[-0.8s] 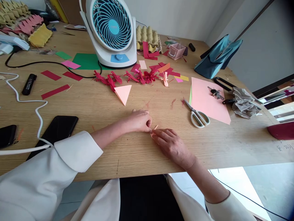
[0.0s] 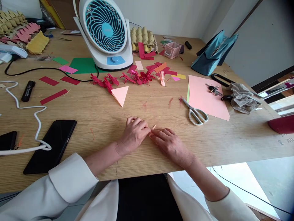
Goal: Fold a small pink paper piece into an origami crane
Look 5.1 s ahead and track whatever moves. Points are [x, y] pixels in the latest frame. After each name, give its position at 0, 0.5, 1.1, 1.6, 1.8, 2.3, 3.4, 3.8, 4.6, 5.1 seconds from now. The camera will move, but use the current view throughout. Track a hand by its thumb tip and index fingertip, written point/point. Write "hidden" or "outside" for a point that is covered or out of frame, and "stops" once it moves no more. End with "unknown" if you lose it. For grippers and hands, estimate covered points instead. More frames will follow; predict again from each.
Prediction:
small pink origami crane: [152, 133] [152, 133] [151, 133] [150, 134] [150, 134] [153, 130] [140, 113] [140, 113] [138, 112] [136, 113]
left hand: [151, 131]/[149, 134] [149, 132]/[149, 134] [145, 137]/[148, 138] [141, 140]/[148, 137] [140, 138]/[148, 137] [150, 127]/[146, 132] [140, 111]/[140, 115] [138, 109]/[139, 113] [140, 110]/[140, 113] [140, 111]/[137, 114]
right hand: [156, 142]/[150, 138] [156, 142]/[149, 138] [156, 142]/[148, 135] [155, 142]/[148, 136] [155, 142]/[148, 136] [158, 136]/[156, 132] [138, 115]/[139, 119] stops

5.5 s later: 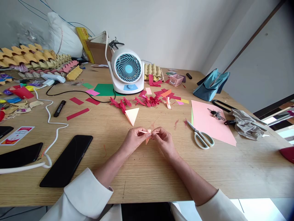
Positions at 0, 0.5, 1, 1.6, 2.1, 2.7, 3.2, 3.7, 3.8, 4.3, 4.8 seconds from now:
right hand: [152, 133]/[153, 135] [153, 132]/[154, 132] [150, 138]/[147, 137] [152, 138]/[149, 137] [152, 137]/[150, 137] [152, 137]/[149, 138] [152, 137]/[151, 138] [153, 136]/[152, 138] [153, 135]/[153, 138] stops

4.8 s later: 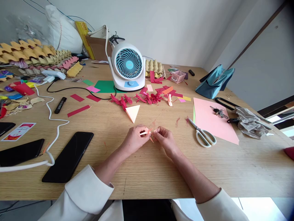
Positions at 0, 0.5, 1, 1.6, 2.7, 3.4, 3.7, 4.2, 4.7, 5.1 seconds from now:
small pink origami crane: [150, 133] [150, 134] [150, 132] [149, 133] [150, 134] [151, 135] [151, 132] [152, 133] [151, 135] [156, 129]
left hand: [150, 133]/[146, 137] [150, 134]/[146, 138] [152, 131]/[149, 134] [152, 132]/[149, 133] [151, 132]/[147, 134] [155, 135]/[150, 133] [153, 131]/[150, 133] [151, 130]/[149, 134] [148, 126]/[149, 133] [150, 133]/[153, 133]
right hand: [152, 132]/[155, 136] [152, 132]/[155, 136] [151, 131]/[154, 137] [150, 132]/[154, 137] [154, 129]/[152, 138] [152, 132]/[154, 136] [153, 130]/[155, 134] [150, 133]/[152, 135] [150, 133]/[152, 136] [158, 127]/[158, 131]

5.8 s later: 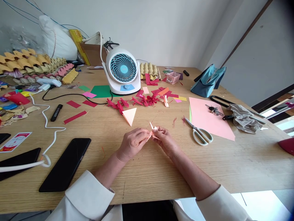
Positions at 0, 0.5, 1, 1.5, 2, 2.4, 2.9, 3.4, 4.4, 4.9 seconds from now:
right hand: [152, 130]/[154, 133] [151, 131]/[153, 134] [151, 130]/[153, 134] [151, 131]/[153, 134] [151, 131]/[153, 134] [150, 132]/[153, 135] [150, 133]/[152, 135] [150, 133]/[153, 135] [148, 136]/[151, 137] [148, 133]/[151, 135]

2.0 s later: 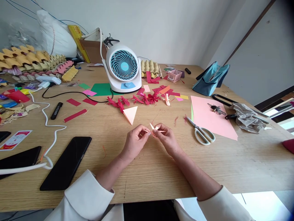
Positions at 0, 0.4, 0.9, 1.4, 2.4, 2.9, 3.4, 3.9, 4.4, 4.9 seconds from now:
small pink origami crane: [153, 130] [152, 130] [152, 132] [153, 131] [151, 134] [151, 132] [149, 132] stops
left hand: [150, 132]/[149, 134] [151, 133]/[149, 132] [153, 134]/[150, 132] [154, 136]/[152, 132] [155, 138]/[150, 135] [155, 136]/[150, 133] [152, 134]/[148, 133] [150, 132]/[146, 132] stops
right hand: [152, 130]/[155, 133] [152, 131]/[155, 134] [151, 132]/[154, 134] [152, 132]/[154, 134] [149, 135]/[152, 136] [150, 132]/[153, 134] [150, 133]/[152, 135] [148, 135]/[148, 134] [148, 134]/[151, 137] [146, 135]/[148, 138]

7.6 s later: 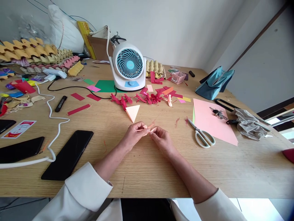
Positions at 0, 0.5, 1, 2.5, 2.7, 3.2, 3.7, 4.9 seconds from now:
small pink origami crane: [148, 129] [148, 131] [149, 134] [150, 135] [150, 134] [148, 132] [150, 131] [152, 131]
left hand: [151, 129]/[146, 132] [154, 132]/[148, 134] [155, 134]/[149, 137] [154, 135]/[149, 137] [156, 135]/[149, 136] [155, 135]/[149, 137] [153, 132]/[152, 133] [149, 132]/[152, 131]
right hand: [149, 131]/[151, 134] [152, 130]/[151, 128] [152, 131]/[152, 130] [152, 131]/[153, 130] [152, 133]/[153, 130] [152, 133]/[152, 133] [152, 132]/[151, 133] [155, 129]/[154, 134]

